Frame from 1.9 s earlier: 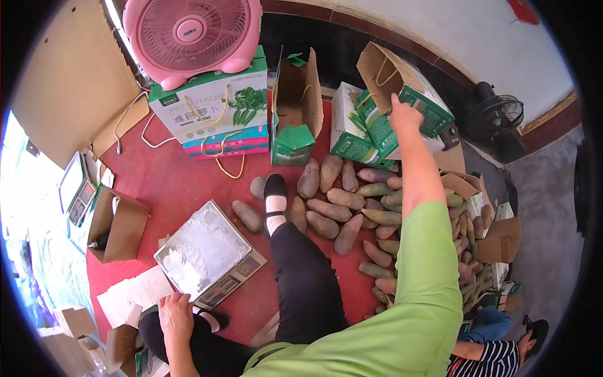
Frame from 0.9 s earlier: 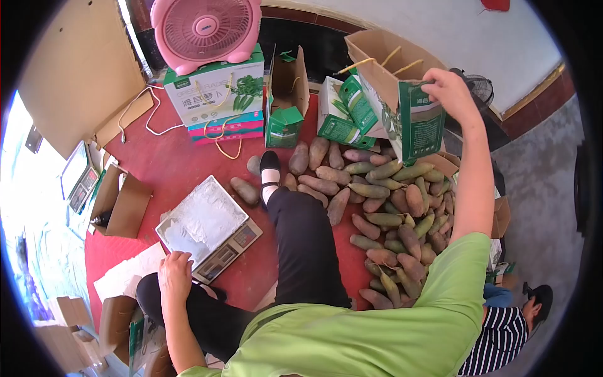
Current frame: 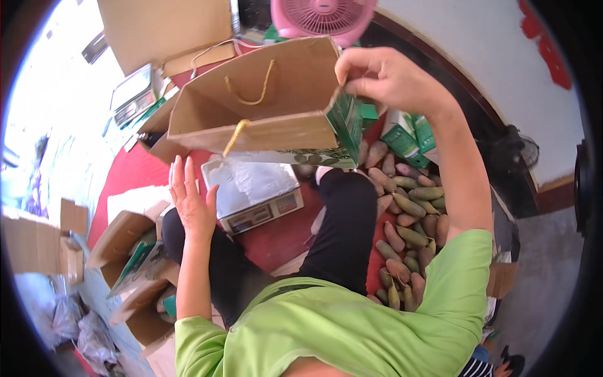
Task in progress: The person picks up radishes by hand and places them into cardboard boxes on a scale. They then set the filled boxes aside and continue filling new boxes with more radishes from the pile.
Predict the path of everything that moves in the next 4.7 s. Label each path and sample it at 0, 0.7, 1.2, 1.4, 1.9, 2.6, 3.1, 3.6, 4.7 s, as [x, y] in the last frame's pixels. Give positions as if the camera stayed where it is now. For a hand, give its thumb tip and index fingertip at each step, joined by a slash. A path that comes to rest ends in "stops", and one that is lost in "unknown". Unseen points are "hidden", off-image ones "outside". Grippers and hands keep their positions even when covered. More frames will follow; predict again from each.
green and white cardboard box with yellow handles: [264, 108] [250, 169] [258, 157] [269, 152] [262, 155] [251, 162] stops
left hand: [213, 187]/[190, 158] [217, 205]/[222, 201] [231, 196]/[234, 187] [252, 195]/[254, 182] [239, 191]/[241, 186] [184, 177]/[176, 161] [188, 186]/[187, 171] [231, 194]/[226, 171] [235, 197]/[233, 184]
right hand: [355, 89]/[351, 86] [319, 156]/[311, 145] [326, 146]/[315, 133] [338, 143]/[328, 131] [329, 142]/[319, 127] [380, 173]/[377, 164] [356, 259]/[355, 253] [340, 292]/[339, 287] [352, 311]/[355, 298]

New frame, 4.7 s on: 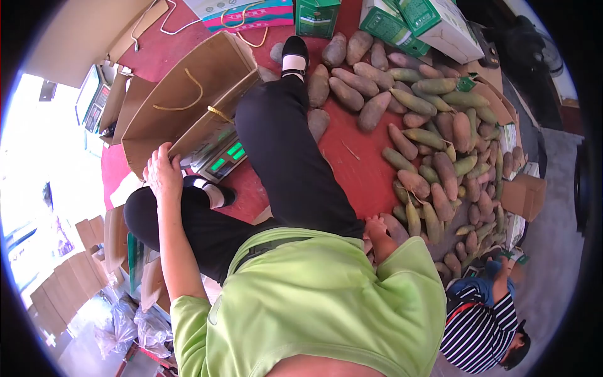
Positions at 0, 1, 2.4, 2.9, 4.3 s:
left hand: [175, 156]/[168, 144] [175, 158]/[169, 148] [182, 151]/[180, 146] [185, 147]/[181, 141] [186, 145]/[183, 138]
right hand: [365, 238]/[368, 221] [358, 221]/[363, 209] [189, 116]/[180, 86] [207, 113]/[210, 99] [403, 165]/[405, 167]

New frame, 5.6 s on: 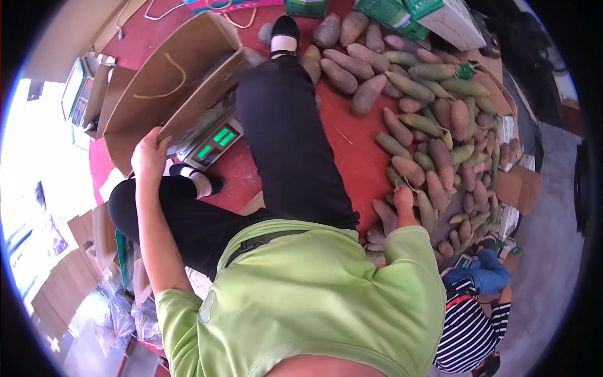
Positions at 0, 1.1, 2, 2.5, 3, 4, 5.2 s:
green radish: [403, 196] [203, 14] [188, 86] stops
dusty pink radish: hidden hidden hidden hidden [399, 229] [337, 46] hidden
right hand: [395, 189]/[395, 190] outside [372, 102]/[371, 99] [382, 211]/[385, 208] [385, 230]/[399, 215] [335, 80]/[343, 42] [379, 133]/[381, 127]

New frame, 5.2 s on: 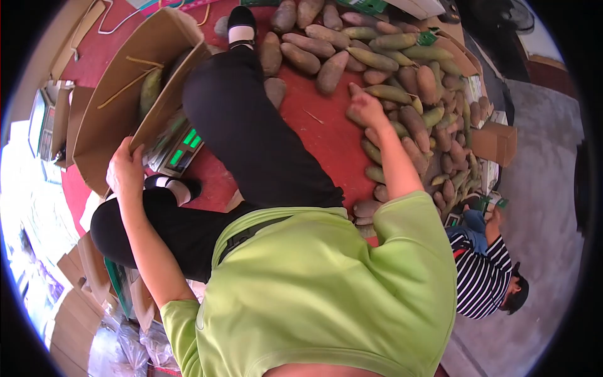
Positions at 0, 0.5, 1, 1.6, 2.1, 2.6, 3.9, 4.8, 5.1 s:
pinkish brown radish: [374, 136] [374, 136] [384, 144] [378, 128] [258, 11] [114, 122] hidden hidden hidden
long green radish: [356, 115] [356, 115] [356, 115] [356, 115] [356, 115] [356, 115] [356, 115] [348, 127] [355, 107]
left hand: [140, 146]/[135, 140] [138, 147]/[133, 141] [139, 146]/[134, 142] [140, 151]/[131, 143] [125, 172]/[121, 168] stops
right hand: [349, 106]/[351, 101] [372, 146]/[374, 137] [371, 138]/[374, 130] [373, 129]/[379, 112] [289, 15]/outside [117, 79]/[120, 57] [356, 120]/[353, 101] [344, 131]/[340, 119] [349, 115]/[352, 97]

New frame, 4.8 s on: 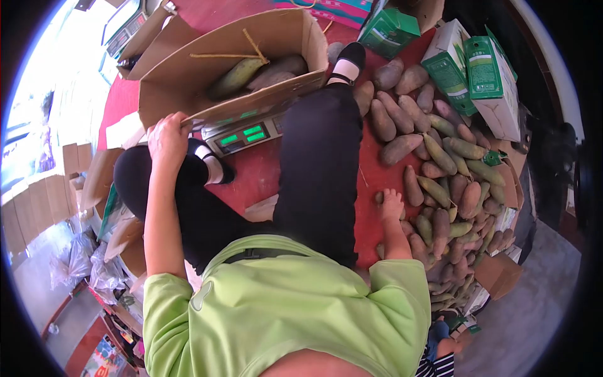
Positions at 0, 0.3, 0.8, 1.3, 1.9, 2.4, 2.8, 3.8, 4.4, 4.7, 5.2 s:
long green radish: [386, 202] [403, 189] [431, 89] [222, 89] stops
pale green radish with root tail: hidden hidden hidden hidden [407, 269] [407, 269] hidden hidden [423, 235] [415, 147] [233, 50]
left hand: [186, 125]/[185, 121] [185, 127]/[185, 122] [186, 128]/[185, 122] [186, 128]/[185, 122] [188, 125]/[185, 115] [190, 124]/[186, 116] [189, 126]/[185, 118] [191, 126]/[183, 107] [188, 126]/[184, 118] [187, 127]/[185, 123] [187, 126]/[184, 124]
right hand: [382, 205]/[385, 193] [395, 195]/[406, 181] [456, 120]/[475, 111] [278, 31]/[280, 29] [366, 202]/[369, 199] [377, 242]/[383, 237] [398, 251]/[399, 250] [392, 251]/[390, 250] [428, 234]/[425, 234] [456, 169]/[442, 171] outside/[237, 2]

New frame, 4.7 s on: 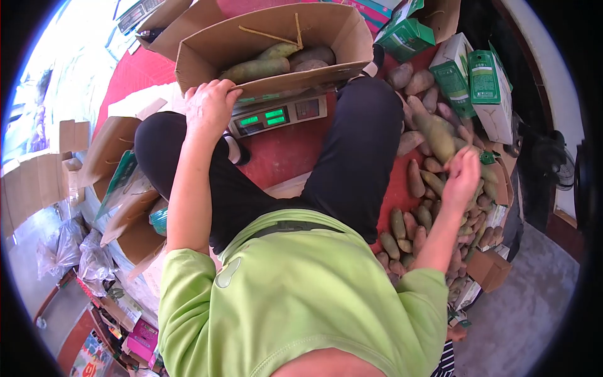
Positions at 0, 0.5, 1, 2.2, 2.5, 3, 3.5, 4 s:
green and white cardboard box with yellow handles: [273, 53] [273, 53] [273, 53] [272, 55] [273, 54] [277, 52] [227, 46] [149, 75]
pale green radish with root tail: [435, 135] [295, 28] [316, 63] stops
left hand: [237, 91]/[231, 89] [238, 90]/[230, 89] [239, 87]/[231, 83] [203, 71]/[198, 62] [161, 69]/[148, 64] [189, 78]/[183, 85] [135, 72]/[134, 79] [85, 112]/[86, 112]
right hand: [471, 151]/[461, 152] outside [355, 18]/[352, 14] [355, 37]/[361, 41] [355, 36]/[370, 37] [354, 35]/[366, 37] [304, 16]/[311, 22] [185, 39]/[203, 39]

